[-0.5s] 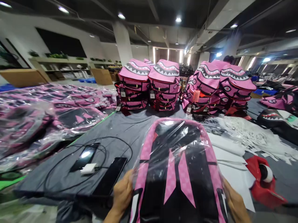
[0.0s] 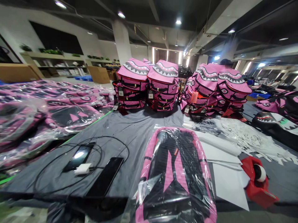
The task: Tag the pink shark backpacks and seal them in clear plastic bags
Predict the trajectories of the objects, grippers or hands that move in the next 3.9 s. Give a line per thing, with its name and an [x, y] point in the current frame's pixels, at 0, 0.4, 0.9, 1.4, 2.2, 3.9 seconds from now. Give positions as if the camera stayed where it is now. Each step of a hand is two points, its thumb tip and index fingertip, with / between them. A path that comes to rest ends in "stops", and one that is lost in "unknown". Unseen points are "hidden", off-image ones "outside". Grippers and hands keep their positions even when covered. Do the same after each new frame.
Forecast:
pink shark backpack: [169, 162] [170, 170] [170, 143] stops
clear plastic bag: [172, 167] [170, 173] [167, 155] [167, 153] [167, 153] [175, 149]
red and black hang tags: hidden hidden [192, 190] [196, 195] [201, 201] hidden

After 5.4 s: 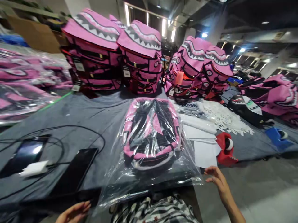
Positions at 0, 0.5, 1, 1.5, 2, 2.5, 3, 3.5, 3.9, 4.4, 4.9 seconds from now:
clear plastic bag: [151, 147] [157, 144] [154, 142] [152, 140] [151, 136] [153, 135] [153, 135] [147, 137] [149, 135] [148, 134] [151, 134]
right hand: [206, 172]/[204, 169] [196, 160]/[198, 166] [200, 171]/[197, 165] [201, 152]/[196, 156] [197, 147]/[194, 149] [199, 148]/[195, 148] [197, 147]/[197, 150] [218, 148]/[216, 151] [232, 152]/[231, 158] [229, 159]/[231, 169] [165, 154]/[170, 154]

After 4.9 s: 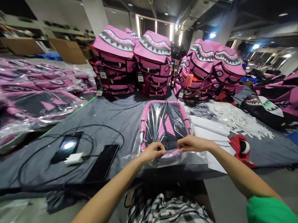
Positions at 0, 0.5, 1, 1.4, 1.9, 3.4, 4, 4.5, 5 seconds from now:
pink shark backpack: [165, 129] [165, 129] [165, 129] [165, 129] [165, 129] [165, 129] [168, 135] [122, 113] outside
clear plastic bag: [165, 134] [164, 134] [167, 134] [169, 134] [170, 135] [166, 133] [169, 138] [122, 117] outside
left hand: [168, 152]/[164, 153] [167, 153]/[163, 154] [151, 154]/[151, 155] [152, 151]/[151, 154] [152, 152]/[149, 155] [152, 151]/[151, 154] [142, 134]/[142, 135] unknown
right hand: [180, 152]/[185, 153] [179, 146]/[181, 142] [176, 161]/[176, 151] [240, 149]/[241, 153] [248, 156]/[254, 163] [157, 150]/[159, 145] [170, 148]/[169, 146] unknown

